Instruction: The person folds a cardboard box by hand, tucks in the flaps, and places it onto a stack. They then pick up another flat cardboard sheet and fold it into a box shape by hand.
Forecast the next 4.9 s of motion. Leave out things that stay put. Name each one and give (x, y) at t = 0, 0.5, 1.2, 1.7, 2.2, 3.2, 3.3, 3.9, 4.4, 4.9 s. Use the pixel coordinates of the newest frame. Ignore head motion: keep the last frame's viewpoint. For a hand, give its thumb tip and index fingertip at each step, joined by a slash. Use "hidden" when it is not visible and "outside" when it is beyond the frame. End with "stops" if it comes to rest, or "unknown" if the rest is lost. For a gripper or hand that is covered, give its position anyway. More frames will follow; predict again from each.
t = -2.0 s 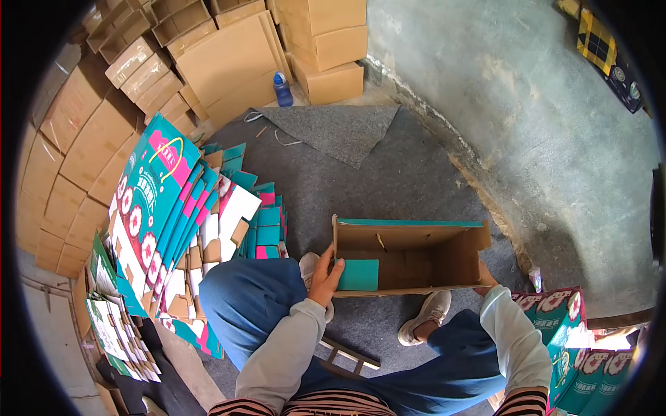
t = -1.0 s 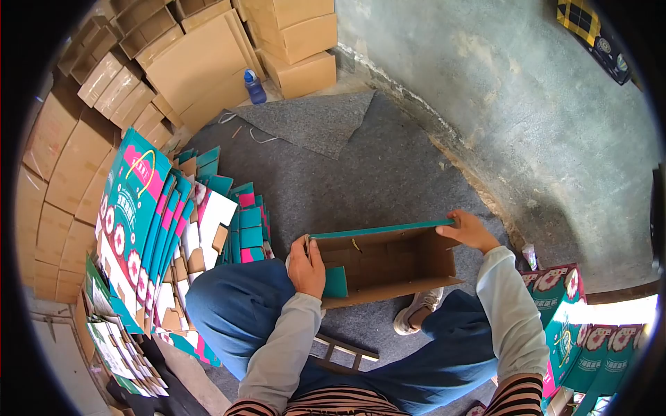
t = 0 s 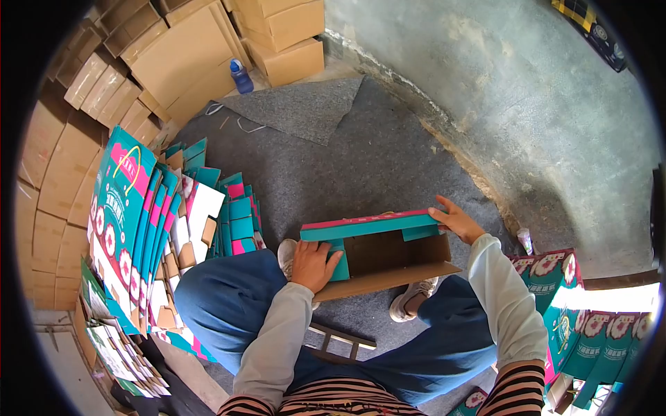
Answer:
left hand: (339, 255)/(330, 245) (319, 257)/(314, 253) (308, 260)/(304, 253) (302, 247)/(309, 253) (292, 232)/(305, 252) (316, 239)/(329, 215) (321, 244)/(328, 219) (323, 253)/(325, 222) (319, 256)/(322, 224) (310, 260)/(319, 236)
right hand: (431, 210)/(439, 199) (428, 225)/(428, 211) (425, 237)/(424, 210) (423, 242)/(417, 213) (421, 245)/(409, 209) (414, 246)/(408, 208) (414, 246)/(409, 210) (409, 238)/(408, 207) (436, 237)/(436, 233) (432, 254)/(429, 238)

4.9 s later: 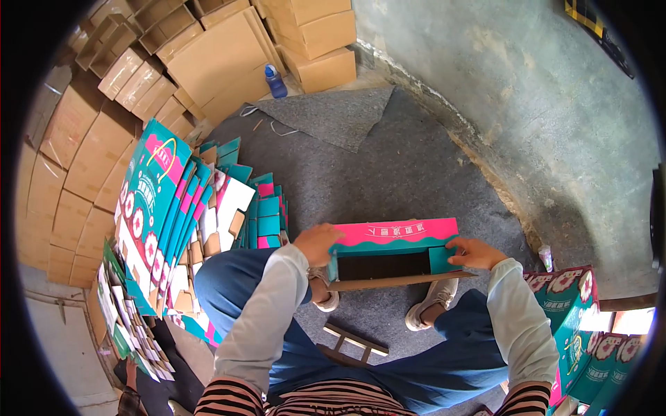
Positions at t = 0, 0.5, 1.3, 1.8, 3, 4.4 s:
left hand: (331, 258)/(342, 237) (355, 269)/(344, 230) (352, 268)/(346, 230) (341, 243)/(327, 238) (322, 225)/(332, 238) (321, 231)/(335, 240)
right hand: (450, 262)/(448, 246) (448, 265)/(452, 252) (443, 265)/(460, 255) (454, 253)/(465, 248) (450, 243)/(458, 238) (450, 230)/(449, 237)

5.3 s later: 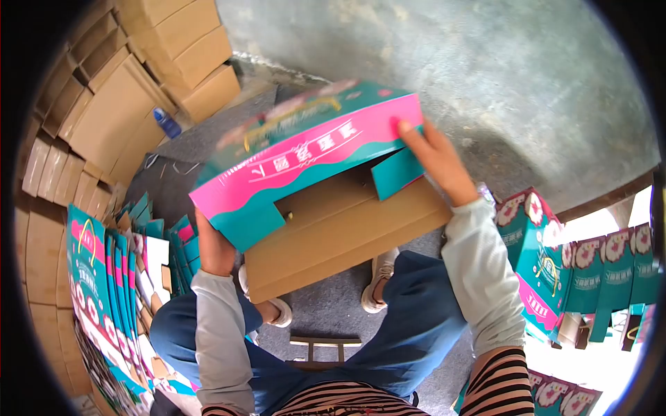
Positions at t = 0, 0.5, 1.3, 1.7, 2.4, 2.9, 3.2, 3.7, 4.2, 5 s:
teal and pink cardboard gift box: (317, 182) (568, 226) (561, 259) stops
teal and pink cardboard box blank with yellow handle: (92, 286) (92, 286) (92, 286) (92, 286) (92, 286) (90, 287) (89, 293) (118, 313) (120, 325) (136, 317)
left hand: (198, 196)/(224, 181) (569, 225)/(538, 178) (554, 278)/(548, 248) (550, 283)/(541, 242) (114, 323)/(100, 319) (114, 309)/(105, 297) (111, 312)/(102, 299) (182, 377)/(170, 367) (184, 375)/(174, 362) (183, 399)/(174, 393)
right hand: (408, 126)/(407, 120) (604, 308)/(608, 300) (578, 329)/(577, 324) (573, 338)/(577, 333) (374, 340)/(359, 330) (344, 319)/(335, 308) (327, 314)/(317, 301) (177, 302)/(180, 288) (184, 360)/(175, 323) (246, 390)/(263, 399)

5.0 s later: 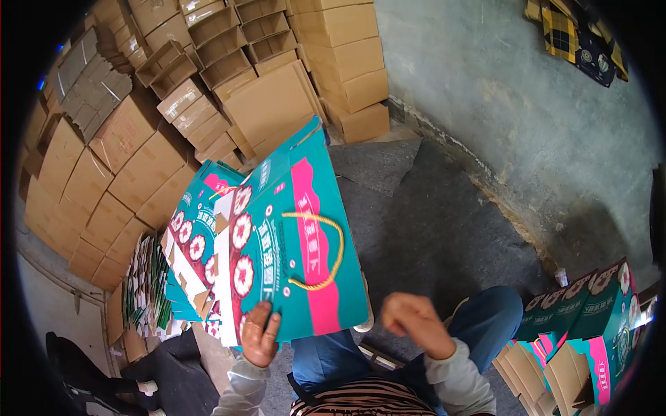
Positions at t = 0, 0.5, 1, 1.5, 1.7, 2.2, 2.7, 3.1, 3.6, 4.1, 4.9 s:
teal and pink cardboard box blank with yellow handle: (283, 244) (274, 97) (430, 223) (434, 242) (438, 244) (443, 245) (441, 249) (431, 255) (437, 261) (444, 257) (453, 227)
left hand: (269, 327)/(276, 313) (200, 214)/(191, 195) (344, 256)/(347, 244) (353, 247)/(355, 228) (347, 255)/(356, 247) (319, 248)/(335, 248) (321, 256)/(335, 253) (325, 262)/(342, 260) (375, 289)/(379, 282) (417, 300)/(418, 282) (365, 235)/(374, 249)
right hand: (390, 305)/(388, 325) (486, 175)/(488, 156) (544, 176)/(537, 182) (543, 185)/(535, 182) (542, 188)/(535, 184) (532, 192)/(525, 188) (531, 191)/(523, 198) (525, 192)/(518, 199) (530, 196)/(523, 196) (458, 254)/(464, 254) (557, 268)/(543, 260)

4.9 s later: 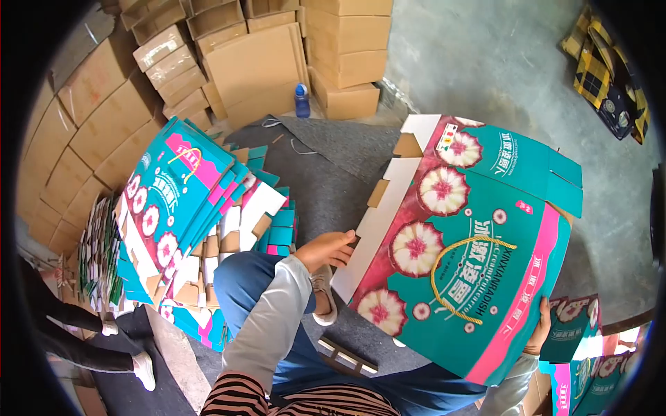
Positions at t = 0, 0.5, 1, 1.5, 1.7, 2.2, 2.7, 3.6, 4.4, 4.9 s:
teal and pink cardboard box blank with yellow handle: (458, 244) (395, 230) (401, 270) (401, 270) (403, 274) (424, 275) (417, 297) (406, 245) (433, 248) (441, 248)
left hand: (350, 232)/(355, 247) (307, 192)/(327, 203) (378, 265)/(379, 269) (388, 279)/(386, 269) (379, 282)/(379, 274) (377, 288)/(379, 278) (405, 273)/(397, 267) (391, 253)/(363, 214) (409, 263)/(418, 230) (421, 263)/(426, 232)
right hand: (544, 299)/(531, 287) (484, 293)/(474, 287) (422, 269)/(439, 251) (416, 278)/(418, 264) (432, 282)/(427, 266) (472, 271)/(474, 256) (467, 259)/(464, 218) (441, 263)/(434, 269) (461, 266)/(457, 269) (478, 254)/(493, 226)

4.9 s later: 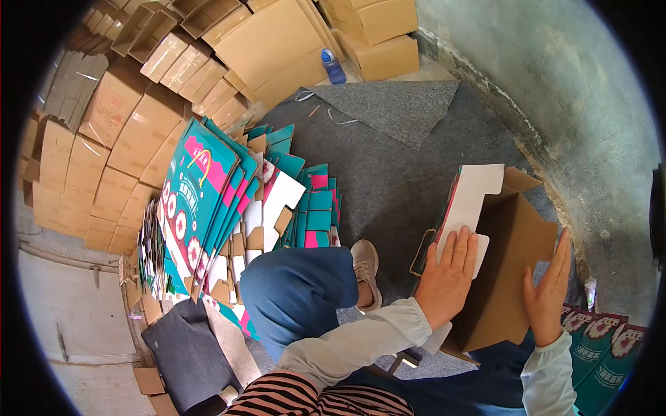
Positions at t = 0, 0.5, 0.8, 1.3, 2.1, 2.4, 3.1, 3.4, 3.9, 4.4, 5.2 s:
teal and pink cardboard box blank with yellow handle: (487, 258) (492, 264) (486, 260) (485, 266) (488, 265) (486, 269) (484, 270) (483, 270) (485, 266) (483, 273) (483, 273)
left hand: (459, 275)/(469, 234) (461, 285)/(497, 252) (468, 282)/(495, 250) (462, 283)/(494, 250) (464, 301)/(472, 274) (462, 327)/(464, 282) (457, 321)/(466, 285) (463, 365)/(474, 335) (449, 336)/(460, 315) (450, 319)/(442, 286) (453, 330)/(458, 297)
right hand: (537, 268)/(562, 232) (520, 222)/(523, 192) (514, 232)/(519, 208) (454, 372)/(460, 363) (463, 319)/(476, 306) (515, 217)/(530, 199) (507, 245)/(508, 219) (512, 234)/(514, 218) (550, 245)/(552, 247) (551, 265)/(551, 260) (508, 311)/(507, 274)

